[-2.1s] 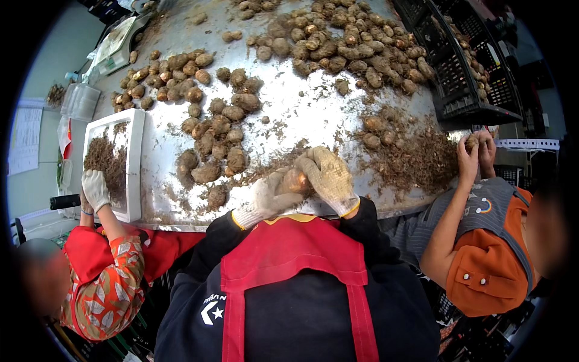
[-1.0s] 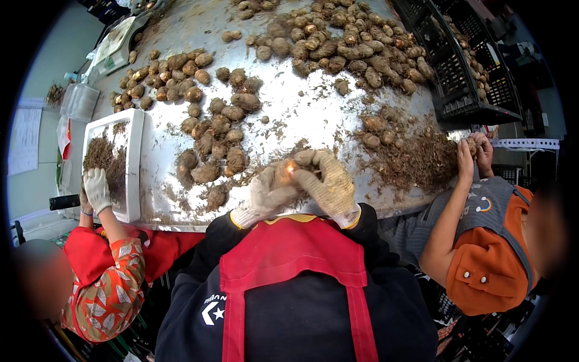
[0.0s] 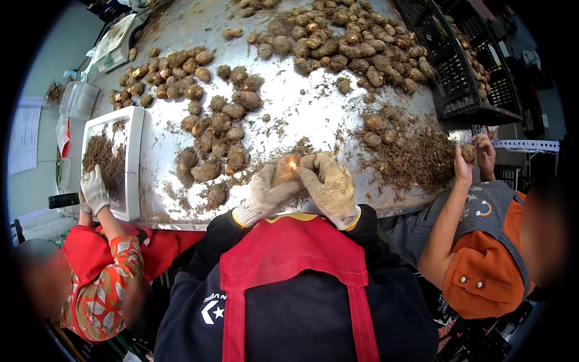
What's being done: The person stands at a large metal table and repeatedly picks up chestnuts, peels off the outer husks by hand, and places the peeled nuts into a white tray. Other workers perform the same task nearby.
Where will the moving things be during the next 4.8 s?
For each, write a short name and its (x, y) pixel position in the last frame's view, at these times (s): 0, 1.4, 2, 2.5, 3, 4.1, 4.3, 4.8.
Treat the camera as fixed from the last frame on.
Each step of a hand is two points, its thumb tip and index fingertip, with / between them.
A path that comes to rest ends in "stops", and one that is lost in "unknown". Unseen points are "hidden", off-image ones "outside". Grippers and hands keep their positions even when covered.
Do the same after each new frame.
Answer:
elongated brown taro root: (287, 169) (278, 155) (289, 165) (290, 172) (288, 176) (285, 182) stops
left hand: (298, 183)/(294, 163) (274, 162)/(283, 159) (275, 167)/(292, 163) (274, 163)/(279, 145) (288, 156)/(296, 149) (273, 176)/(282, 163) (277, 185)/(283, 165) (280, 177)/(286, 160)
right hand: (303, 172)/(307, 164) (300, 185)/(304, 179) (294, 172)/(300, 151) (288, 186)/(294, 158) (281, 188)/(287, 161) (283, 199)/(287, 166) stops

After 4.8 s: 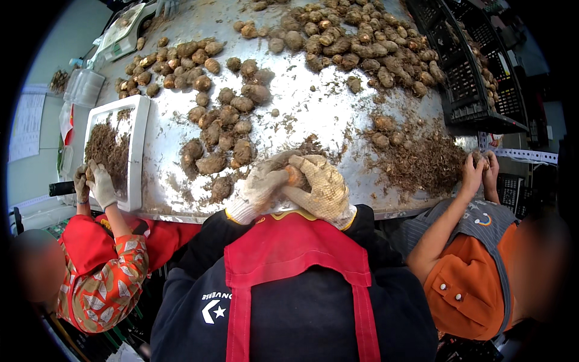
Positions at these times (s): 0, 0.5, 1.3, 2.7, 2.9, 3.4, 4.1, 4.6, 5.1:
elongated brown taro root: (293, 176) (295, 177) (291, 179) (293, 181) (293, 183) (293, 189) (297, 189) (286, 147) (296, 142)
left hand: (288, 173)/(295, 155) (290, 175)/(300, 158) (279, 158)/(294, 154) (282, 152)/(302, 155) (284, 154)/(300, 155) (287, 163)/(291, 157) (286, 155)/(294, 145) (262, 133)/(298, 143) (272, 133)/(302, 132)
right hand: (291, 193)/(294, 163) (293, 192)/(297, 164) (291, 197)/(293, 162) (298, 181)/(297, 160) (301, 174)/(299, 165) (298, 175)/(299, 169) (301, 179)/(294, 174) (321, 163)/(319, 155) (301, 167)/(315, 137)

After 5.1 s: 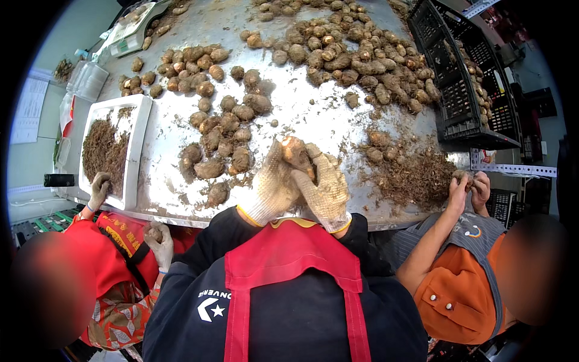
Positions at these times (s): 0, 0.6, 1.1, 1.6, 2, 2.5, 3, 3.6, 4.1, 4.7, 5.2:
elongated brown taro root: (295, 153) (298, 178) (296, 184) (295, 182) (293, 182) (284, 170) (287, 165) (291, 165) (297, 167) (299, 169) (297, 176)
left hand: (273, 142)/(301, 143) (294, 165)/(298, 159) (291, 163)/(293, 153) (284, 165)/(289, 150) (276, 160)/(284, 149) (282, 169)/(285, 159) (268, 155)/(287, 162) (273, 154)/(295, 166) (279, 156)/(302, 166) (298, 178)/(288, 161) (304, 193)/(293, 162)
right hand: (298, 177)/(313, 148) (305, 173)/(306, 163) (302, 171)/(301, 169) (306, 176)/(303, 167) (326, 167)/(322, 161) (305, 179)/(307, 169) (331, 175)/(331, 163) (305, 181)/(305, 174) (310, 172)/(312, 166) (341, 166)/(337, 148) (314, 171)/(317, 151)

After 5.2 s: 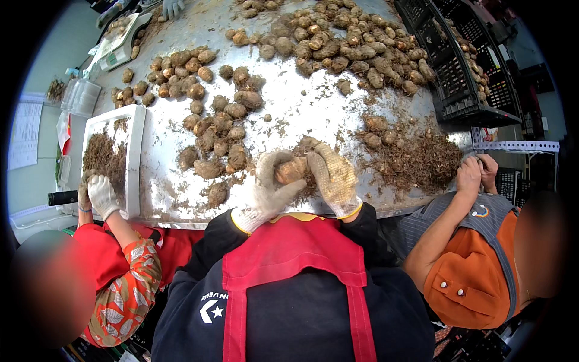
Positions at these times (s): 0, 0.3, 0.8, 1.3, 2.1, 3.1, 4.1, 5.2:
elongated brown taro root: (293, 169) (298, 174) (291, 160) (265, 147) hidden hidden hidden hidden
small brown taro root: hidden hidden hidden hidden hidden hidden (319, 35) (377, 62)
left hand: (302, 185)/(287, 155) (297, 197)/(299, 169) (289, 174)/(274, 150) (259, 151)/(255, 144) (217, 100)/(218, 98) (278, 168)/(279, 162) (276, 169)/(276, 165) (286, 174)/(287, 169)
right hand: (310, 163)/(311, 142) (314, 182)/(311, 159) (308, 169)/(310, 145) (308, 179)/(307, 173) (302, 178)/(302, 173) (293, 76)/(301, 62) (313, 45)/(322, 32) (405, 55)/(393, 54)

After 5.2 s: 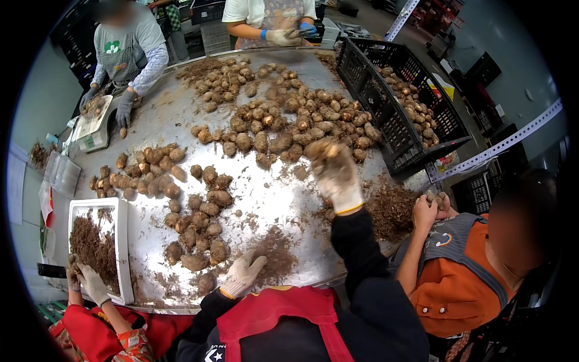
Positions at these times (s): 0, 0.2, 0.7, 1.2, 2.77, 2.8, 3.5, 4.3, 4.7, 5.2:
small brown taro root: (323, 151) (408, 90) hidden hidden hidden hidden hidden hidden hidden hidden
hairy brown taro root with pale spots: hidden hidden hidden (265, 142) hidden hidden (268, 249) (258, 241) (266, 244) (271, 250)
left hand: (263, 259)/(263, 254) (264, 259)/(263, 254) (260, 259)/(257, 252) (261, 257)/(258, 250) (251, 226)/(251, 225) (252, 227)/(254, 226) (256, 237)/(259, 237) (248, 237)/(261, 233) (261, 244)/(260, 233) (270, 260)/(260, 235)
right hand: (346, 137)/(335, 141) (428, 110)/(414, 96) (316, 110)/(308, 113) (264, 133)/(272, 126) (261, 242)/(255, 225) (264, 241)/(256, 225) (272, 237)/(256, 235) (268, 238)/(264, 225) (272, 238)/(266, 230) (282, 235)/(275, 233)

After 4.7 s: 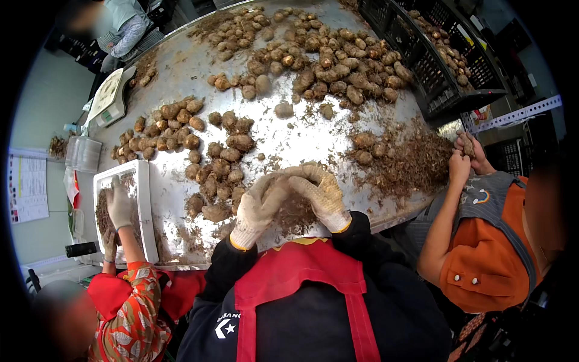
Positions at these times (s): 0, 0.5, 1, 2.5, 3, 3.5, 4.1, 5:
hairy brown taro root with pale spots: (288, 187) (293, 193) (283, 186) (295, 200) (294, 201) (302, 200) (304, 204) (290, 193)
left hand: (282, 187)/(283, 176) (291, 205)/(282, 177) (281, 194)/(276, 177) (291, 213)/(284, 187) (301, 215)/(292, 189) (300, 209)/(294, 191) (303, 214)/(296, 187) (284, 204)/(279, 183)
right hand: (294, 180)/(288, 172) (305, 177)/(299, 176) (293, 198)/(299, 192) (307, 173)/(295, 173) (290, 186)/(289, 187) (304, 204)/(303, 182) (316, 186)/(305, 180) (298, 209)/(296, 211)

